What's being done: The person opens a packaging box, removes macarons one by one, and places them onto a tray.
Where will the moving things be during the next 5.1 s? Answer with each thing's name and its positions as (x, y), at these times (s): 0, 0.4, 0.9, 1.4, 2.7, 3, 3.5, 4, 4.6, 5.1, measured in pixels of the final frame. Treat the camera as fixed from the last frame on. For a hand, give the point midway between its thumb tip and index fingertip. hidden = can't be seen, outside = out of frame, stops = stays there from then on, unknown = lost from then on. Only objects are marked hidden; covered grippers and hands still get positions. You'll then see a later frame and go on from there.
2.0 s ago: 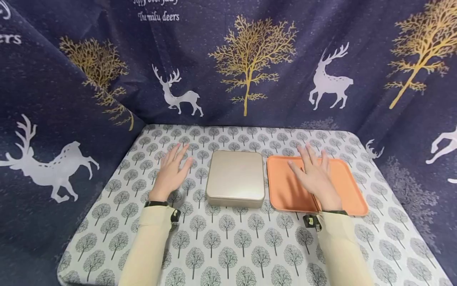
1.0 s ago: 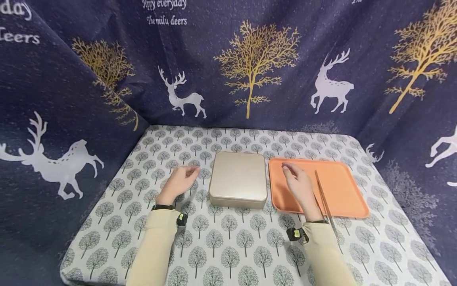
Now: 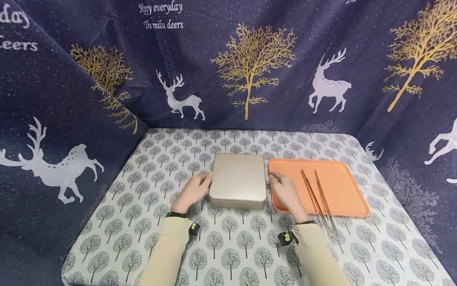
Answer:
square metal box lid: (239, 177) (239, 177) (238, 177) (238, 177) (232, 172) (225, 171) (212, 169) (199, 169) (187, 171) (182, 174)
left hand: (211, 173) (212, 175) (212, 176) (210, 176) (204, 176) (197, 175) (183, 172) (170, 172) (155, 177) (150, 179)
right hand: (270, 173) (266, 175) (265, 176) (264, 175) (258, 169) (251, 167) (238, 166) (222, 169) (206, 170) (203, 173)

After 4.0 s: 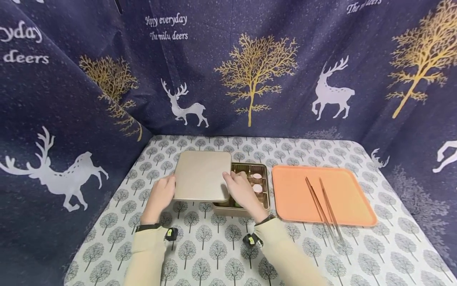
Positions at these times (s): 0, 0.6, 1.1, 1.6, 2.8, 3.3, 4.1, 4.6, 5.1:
square metal box lid: (203, 176) (191, 178) (186, 180) (182, 182) (180, 188) stops
left hand: (173, 178) (159, 183) (154, 185) (150, 187) (150, 189) unknown
right hand: (225, 176) (210, 176) (206, 180) (198, 190) (195, 187) (197, 187) (196, 187) (188, 184) (189, 181)

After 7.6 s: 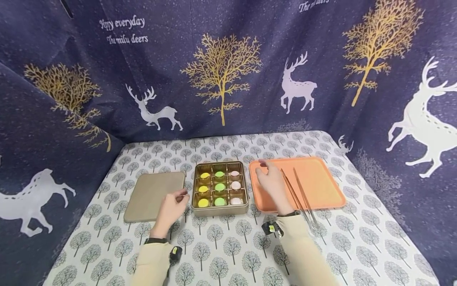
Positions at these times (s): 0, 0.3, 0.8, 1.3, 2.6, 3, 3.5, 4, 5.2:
metal tongs: (302, 200) (302, 200) (302, 200) (302, 200) (300, 196) (299, 187) (282, 177) (272, 175) (246, 175)
right hand: (257, 164) (269, 165) (286, 165) (304, 183) (307, 207) (304, 197) (286, 186) (276, 181) (253, 183)

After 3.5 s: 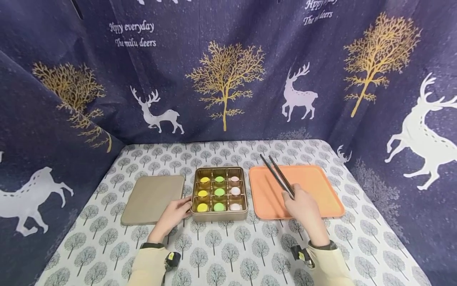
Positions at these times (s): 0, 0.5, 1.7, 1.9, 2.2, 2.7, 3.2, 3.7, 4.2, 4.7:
metal tongs: (284, 184) (274, 181) (248, 180) (243, 180) (235, 181) (228, 182) (219, 180) (212, 179) (203, 184) hidden
right hand: (287, 192) (277, 187) (254, 188) (250, 189) (243, 193) (236, 193) (227, 191) (223, 187) (211, 183) (206, 176)

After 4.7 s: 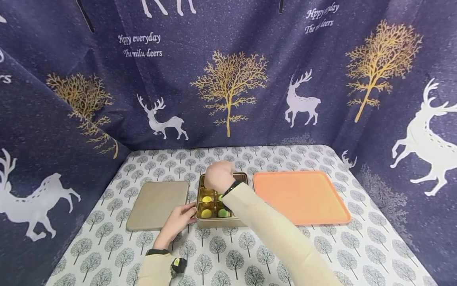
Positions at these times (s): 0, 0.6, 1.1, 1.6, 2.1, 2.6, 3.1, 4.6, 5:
metal tongs: hidden hidden (209, 178) (217, 174) (237, 169) (262, 171) (280, 177) (283, 181) (277, 175)
yellow macaron: hidden hidden (209, 184) (210, 179) (221, 170) (244, 168) (264, 173) (269, 181) (269, 181)
right hand: (211, 181) (208, 176) (215, 175) (228, 176) (247, 175) (272, 180) (292, 183) (297, 190) (289, 187)

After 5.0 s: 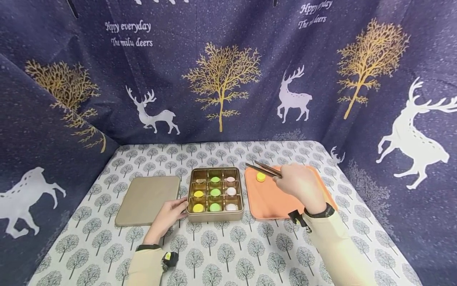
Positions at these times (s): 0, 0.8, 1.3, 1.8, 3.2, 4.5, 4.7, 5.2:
metal tongs: (269, 170) (243, 175) (229, 180) (217, 186) (199, 192) (230, 176) (237, 172) (259, 169)
yellow macaron: (199, 194) (199, 194) (199, 194) (199, 194) hidden (211, 176) (217, 172) (239, 167)
right hand: (281, 182) (250, 185) (234, 186) (229, 195) (209, 190) (241, 182) (249, 180) (269, 183)

